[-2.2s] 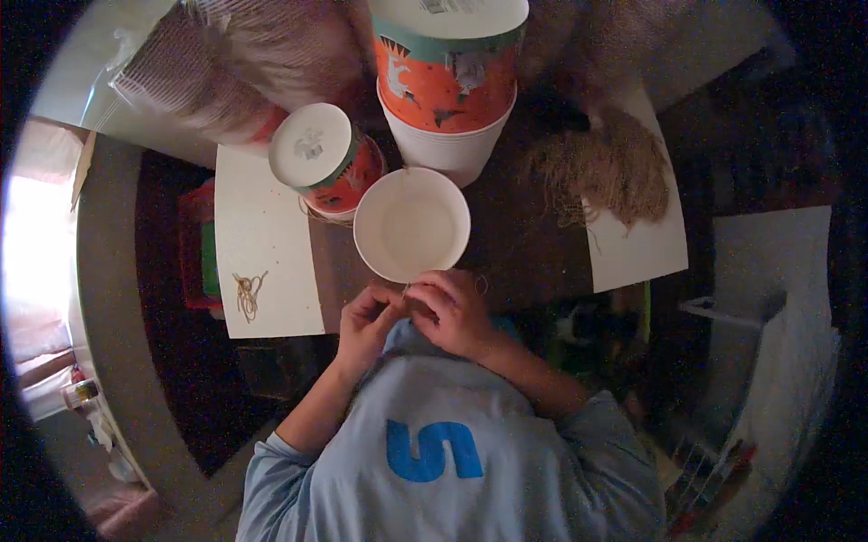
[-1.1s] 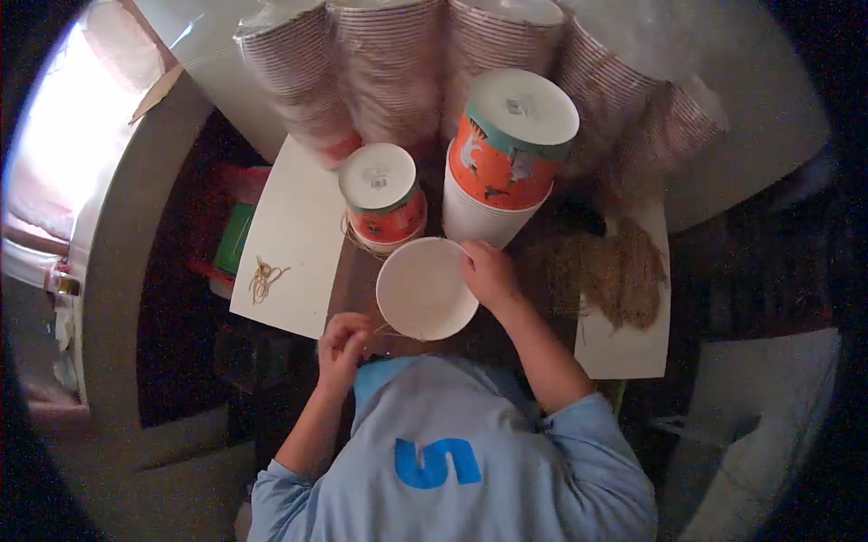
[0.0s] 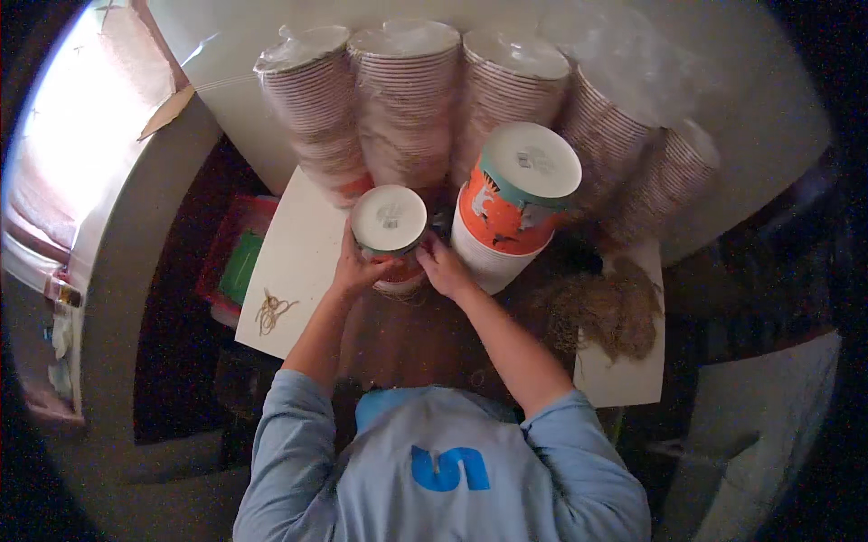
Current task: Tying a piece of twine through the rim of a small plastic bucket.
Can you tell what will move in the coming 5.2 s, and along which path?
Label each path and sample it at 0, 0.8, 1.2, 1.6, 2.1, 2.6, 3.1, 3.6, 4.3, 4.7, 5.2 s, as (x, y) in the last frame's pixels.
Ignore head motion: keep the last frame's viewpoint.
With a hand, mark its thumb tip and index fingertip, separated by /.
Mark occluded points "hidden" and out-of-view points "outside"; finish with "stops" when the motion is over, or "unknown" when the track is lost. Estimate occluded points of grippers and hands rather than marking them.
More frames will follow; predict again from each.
orange printed bucket with white inside: (519, 186) (516, 189) (606, 146) (525, 324) (420, 338) (432, 346) stops
piece of brown twine: (479, 378) (479, 378) (479, 378) (479, 378) (472, 384) (492, 355) (470, 384) (469, 391) (458, 391) (441, 394) (444, 394)
left hand: (397, 263)/(351, 213) (498, 259)/(458, 205) (496, 257)/(456, 206) (473, 332)/(463, 295) (376, 336)/(383, 313) (394, 342)/(394, 321) (467, 386)/(475, 372) (459, 387)/(466, 355) (446, 403)/(449, 404) (438, 385)/(444, 398) (442, 391)/(447, 398)
right hand: (415, 250)/(424, 227) (528, 199)/(541, 186) (675, 202)/(685, 196) (562, 334)/(553, 316) (479, 376)/(484, 368) (513, 353)/(516, 354) (498, 377)/(499, 375) (496, 386)/(499, 383) (488, 397)/(488, 369) (450, 398)/(443, 384) (456, 394)/(455, 388)

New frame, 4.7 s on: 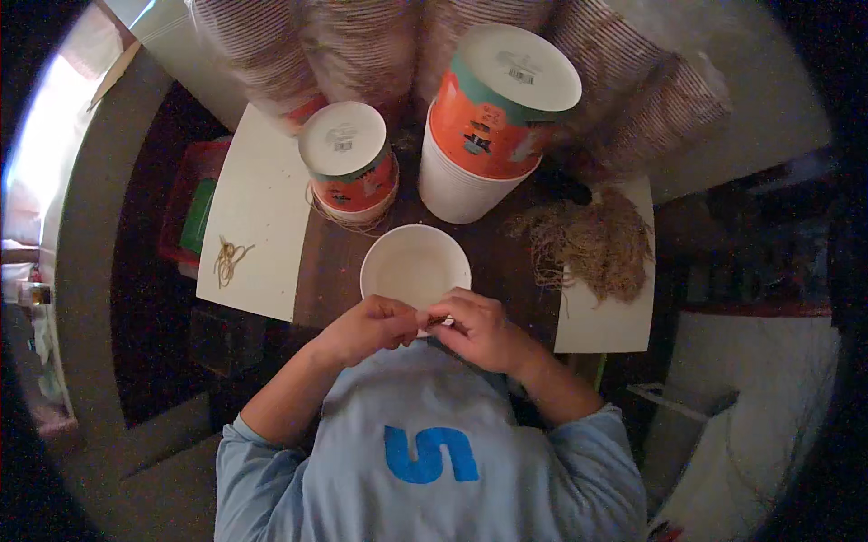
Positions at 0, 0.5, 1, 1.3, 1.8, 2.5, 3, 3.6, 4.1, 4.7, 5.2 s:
orange printed bucket with white inside: (415, 275) (415, 275) (415, 275) (415, 275) (418, 276) (418, 278) (422, 277) (457, 253) stops
piece of brown twine: (426, 322) (429, 321) (427, 328) (419, 336) (367, 288) (367, 282) (371, 278) (403, 274) (419, 288) (420, 290) (434, 288)
left hand: (418, 319)/(426, 334) (423, 327)/(430, 334) (418, 343)/(417, 339) (410, 353)/(412, 345) (357, 304)/(357, 295) (357, 296)/(358, 287) (361, 297)/(364, 286) (390, 296)/(398, 299) (405, 322)/(406, 321) (403, 321)/(409, 298) (409, 324)/(422, 303)
right hand: (434, 333)/(424, 316) (440, 328)/(438, 321) (438, 338)/(437, 332) (432, 347)/(431, 338) (377, 287)/(383, 288) (375, 287)/(380, 287) (375, 285)/(379, 285) (447, 317)/(443, 308) (420, 319)/(419, 320) (417, 317)/(418, 315) (414, 324)/(414, 323)

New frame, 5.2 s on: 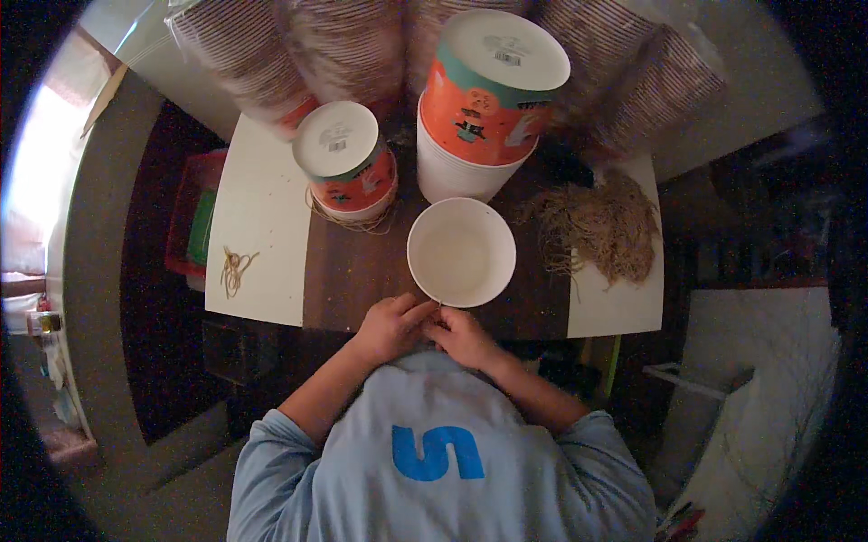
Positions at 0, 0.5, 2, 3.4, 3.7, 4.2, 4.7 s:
orange printed bucket with white inside: (461, 252) (440, 243) (427, 246) stops
piece of brown twine: (438, 306) (430, 301) (421, 306) stops
left hand: (420, 326)/(433, 305) (421, 318)/(421, 306) (417, 311)/(417, 315) (411, 312)/(410, 318) stops
right hand: (425, 326)/(425, 324) (435, 309)/(435, 300) (432, 306)/(416, 307) (434, 313)/(435, 305) (430, 314)/(432, 305) (423, 315)/(425, 307) (434, 317)/(442, 305)

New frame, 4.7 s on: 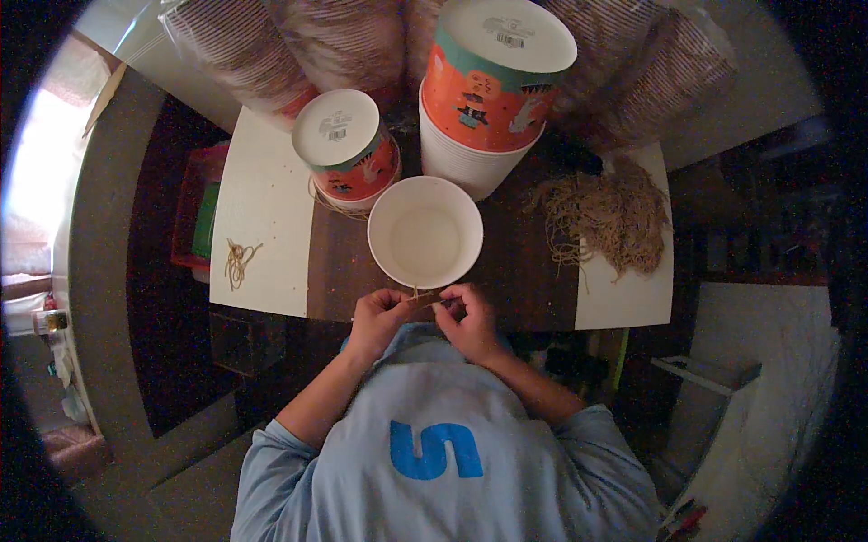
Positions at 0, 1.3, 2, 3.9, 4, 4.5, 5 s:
right hand: (436, 306)/(443, 294) (430, 299)/(423, 282) (432, 303)/(434, 298) (424, 292)/(413, 292) stops

